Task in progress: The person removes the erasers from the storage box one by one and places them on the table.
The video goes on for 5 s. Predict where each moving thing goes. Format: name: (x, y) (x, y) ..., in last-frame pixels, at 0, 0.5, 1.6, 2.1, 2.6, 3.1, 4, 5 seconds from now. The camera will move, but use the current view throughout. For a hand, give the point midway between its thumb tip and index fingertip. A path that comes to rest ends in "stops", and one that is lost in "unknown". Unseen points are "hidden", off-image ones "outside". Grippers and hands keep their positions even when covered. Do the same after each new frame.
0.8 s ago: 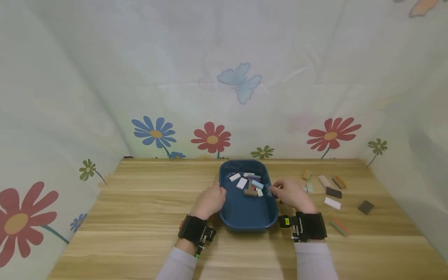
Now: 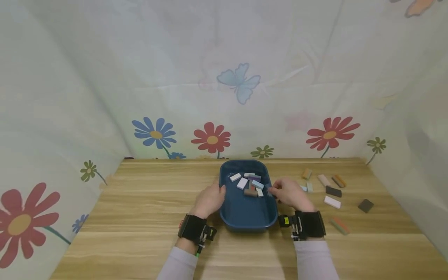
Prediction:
white eraser: (242, 183) (242, 183) hidden hidden hidden (226, 156) (153, 184) (152, 189)
left hand: (226, 183) (229, 177) (253, 181) unknown

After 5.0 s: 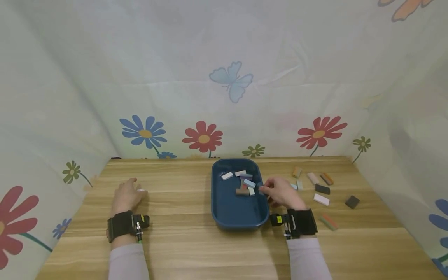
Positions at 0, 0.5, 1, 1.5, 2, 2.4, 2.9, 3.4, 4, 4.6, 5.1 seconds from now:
brown eraser: (242, 191) (242, 191) (242, 191) (242, 191) hidden hidden hidden hidden hidden (238, 176) (168, 180)
left hand: (147, 184) (145, 182) (159, 174) (195, 169) (250, 190) (253, 192) (255, 196) unknown

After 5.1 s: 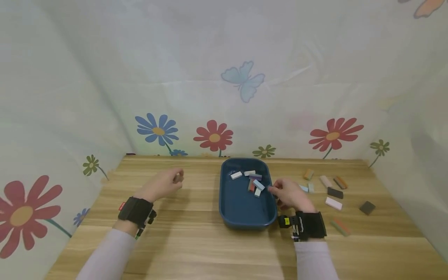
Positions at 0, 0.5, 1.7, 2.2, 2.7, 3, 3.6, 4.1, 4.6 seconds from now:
brown eraser: (178, 177) (129, 187) hidden (126, 194) stops
light blue eraser: (259, 185) (259, 185) (259, 185) (259, 185) (259, 185) (259, 183) (259, 179) (258, 176) (224, 164)
left hand: (188, 178) (141, 185) (159, 171) (209, 163) (256, 177) (263, 184) (265, 184) (259, 176) (229, 163)

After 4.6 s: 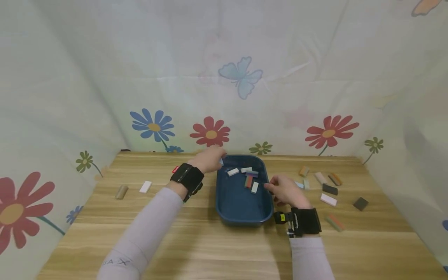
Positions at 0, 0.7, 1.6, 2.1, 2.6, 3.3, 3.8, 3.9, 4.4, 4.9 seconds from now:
light blue eraser: (221, 162) (185, 169) (176, 176) hidden hidden (173, 177) stops
pale green eraser: (255, 187) (255, 187) (255, 187) (255, 187) (255, 187) (255, 187) (252, 183) (252, 182) (249, 178) (209, 165)
left hand: (226, 161) (190, 168) (182, 176) (193, 169) (225, 161) (258, 185) (259, 186) (259, 186) (253, 177) (214, 166)

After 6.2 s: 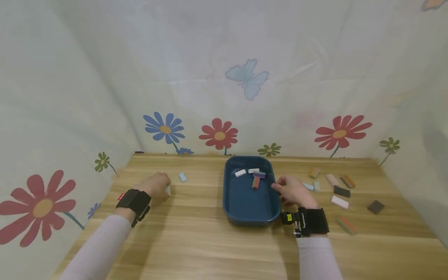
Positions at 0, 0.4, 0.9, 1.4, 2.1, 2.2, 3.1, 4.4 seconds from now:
red-orange eraser: (256, 183) (256, 183) (256, 183) (256, 183) (256, 183) hidden hidden (202, 170)
left hand: (172, 190) (181, 180) (199, 163) (232, 163) (263, 177) (266, 178) (265, 177) (210, 183)

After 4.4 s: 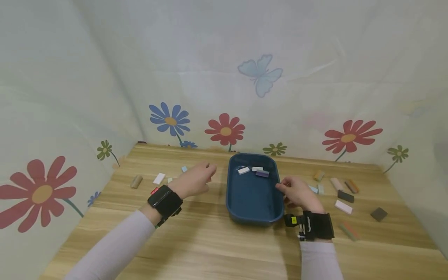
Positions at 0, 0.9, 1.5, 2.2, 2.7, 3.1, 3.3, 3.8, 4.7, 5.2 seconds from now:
red-orange eraser: (208, 166) (190, 190) hidden hidden (184, 194) (184, 194) (184, 194) (184, 194) (184, 194) hidden
purple eraser: (262, 174) (262, 174) (262, 174) (262, 174) (262, 174) hidden hidden hidden (262, 166) (212, 169)
left hand: (215, 180) (196, 192) (201, 185) (237, 165) (268, 171) (268, 174) (267, 176) (268, 177) (267, 167) (220, 170)

